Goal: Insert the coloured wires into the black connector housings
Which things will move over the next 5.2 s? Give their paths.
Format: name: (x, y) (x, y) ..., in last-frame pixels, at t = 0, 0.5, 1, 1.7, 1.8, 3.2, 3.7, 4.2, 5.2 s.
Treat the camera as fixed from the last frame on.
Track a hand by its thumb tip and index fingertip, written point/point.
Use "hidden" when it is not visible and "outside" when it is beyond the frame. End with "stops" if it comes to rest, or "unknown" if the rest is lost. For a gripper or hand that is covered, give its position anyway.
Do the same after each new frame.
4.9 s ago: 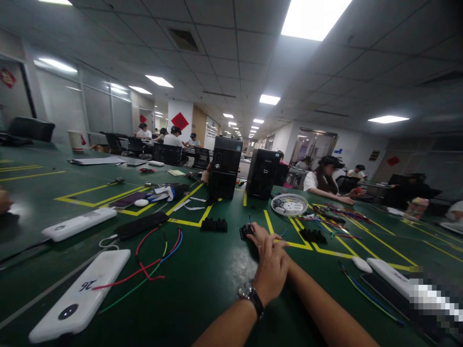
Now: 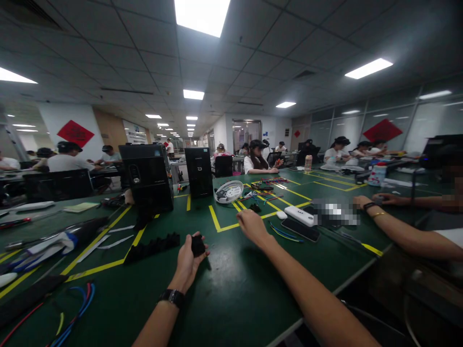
black connector housing: (198, 245) (205, 246) (206, 246) (211, 244) (211, 244) (214, 244) (203, 240) (203, 239) (190, 242)
blue wire: (284, 232) (272, 227) (269, 220) (216, 236) (215, 236) (216, 244) (206, 243) (201, 250) (202, 243)
left hand: (192, 235)/(200, 233) (201, 234)/(208, 233) (202, 233)/(209, 231) (207, 235)/(214, 232) (206, 235)/(214, 231) (211, 238)/(218, 237) (196, 229)/(206, 231) (195, 231)/(203, 230) (179, 233)/(188, 230)
right hand: (240, 221)/(238, 221) (272, 227)/(271, 226) (266, 215)/(266, 215) (218, 234)/(221, 242) (217, 235)/(221, 242) (216, 240)/(225, 247) (216, 239)/(219, 251) (205, 254)/(209, 267) (214, 246)/(218, 257)

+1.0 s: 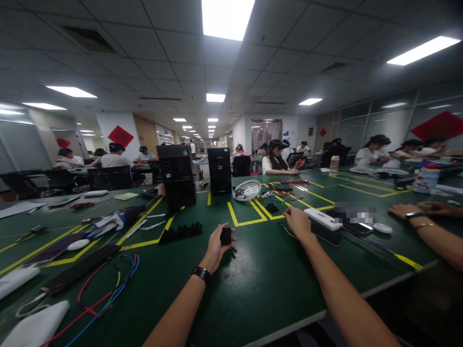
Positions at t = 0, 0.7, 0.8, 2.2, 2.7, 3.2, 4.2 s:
black connector housing: (226, 236) (229, 235) (230, 235) (232, 235) (222, 231) (222, 230) (211, 231)
blue wire: (287, 219) (236, 226) (235, 226) (235, 234) (227, 231) (222, 237) (223, 231)
left hand: (222, 225)/(228, 224) (226, 226)/(233, 225) (226, 227)/(233, 224) (231, 229)/(237, 229) (217, 220)/(226, 223) (216, 222)/(223, 222) (203, 222)/(210, 221)
right hand: (284, 214)/(284, 215) (236, 226)/(239, 234) (236, 227)/(239, 234) (235, 232)/(242, 239) (235, 230)/(237, 242) (225, 243)/(228, 254) (233, 237)/(236, 248)

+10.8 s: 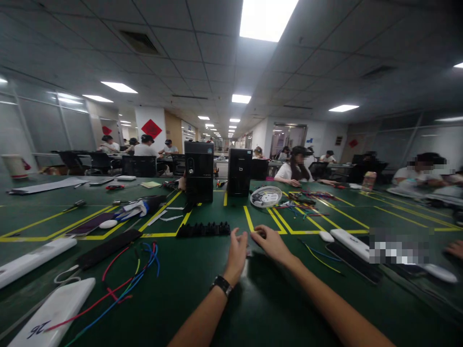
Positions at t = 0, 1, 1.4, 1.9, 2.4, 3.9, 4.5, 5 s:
black connector housing: (258, 235) (246, 237) (250, 239) (250, 242) (251, 242) (250, 248) (256, 257) (254, 250)
yellow-green wire: (320, 260) (292, 224) (268, 245) (261, 240) (261, 242) (257, 243) (261, 252) (259, 245)
right hand: (253, 236)/(253, 232) (291, 228)/(291, 232) (262, 236)/(265, 241) (259, 242)/(261, 244) (260, 242)/(262, 244) (255, 241)/(261, 250) (258, 248)/(269, 259) (255, 242)/(263, 254)

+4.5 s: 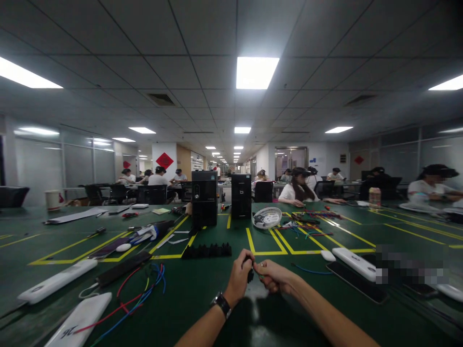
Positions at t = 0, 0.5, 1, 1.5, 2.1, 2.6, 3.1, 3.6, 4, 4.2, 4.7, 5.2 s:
black connector housing: (249, 270) (248, 265) (239, 264) (239, 264) (237, 260) (237, 260) (236, 261) (235, 258) (232, 256) (226, 256) (243, 269) (238, 248)
yellow-green wire: (254, 265) (252, 259) (244, 266) (244, 259) (244, 260) (243, 261) (241, 261) (242, 258) (239, 260) (248, 253) (244, 258) (237, 243)
left hand: (252, 258)/(255, 261) (244, 250)/(249, 250) (238, 252)/(238, 247) (236, 254)/(231, 244) (235, 250)/(232, 243) (234, 251)/(230, 243) (233, 250)/(228, 240) (232, 252)/(226, 241) (228, 249)/(222, 238) (223, 249)/(219, 241) (240, 251)/(238, 250) (202, 238)/(200, 236)
right hand: (252, 263)/(264, 275) (250, 257)/(258, 270) (247, 269)/(250, 282) (245, 265)/(246, 277) (248, 268)/(246, 276) (247, 268)/(245, 274) (245, 269)/(244, 276) (246, 264)/(244, 273) (244, 270)/(243, 279) (251, 260)/(249, 270) (243, 276)/(244, 264) (237, 250)/(239, 247)

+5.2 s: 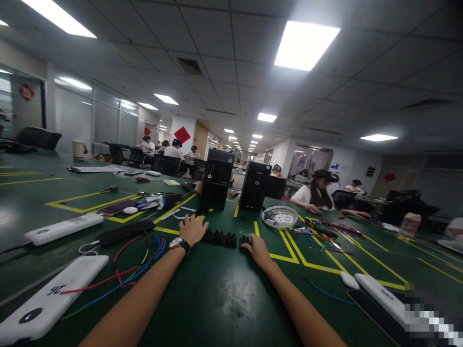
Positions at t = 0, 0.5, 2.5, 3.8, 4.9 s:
row of black connector housings: (207, 235) (209, 236) (274, 247) stops
green wire: hidden hidden (227, 261) (315, 282) hidden
left hand: (209, 222)/(207, 219) (209, 228)/(204, 225) (239, 214)/(236, 204) (224, 240)/(220, 227) (243, 257)/(236, 243)
right hand: (244, 244)/(246, 242) (241, 244)/(243, 238) (222, 248)/(224, 261) (330, 291)/(318, 278) (256, 263)/(253, 263)

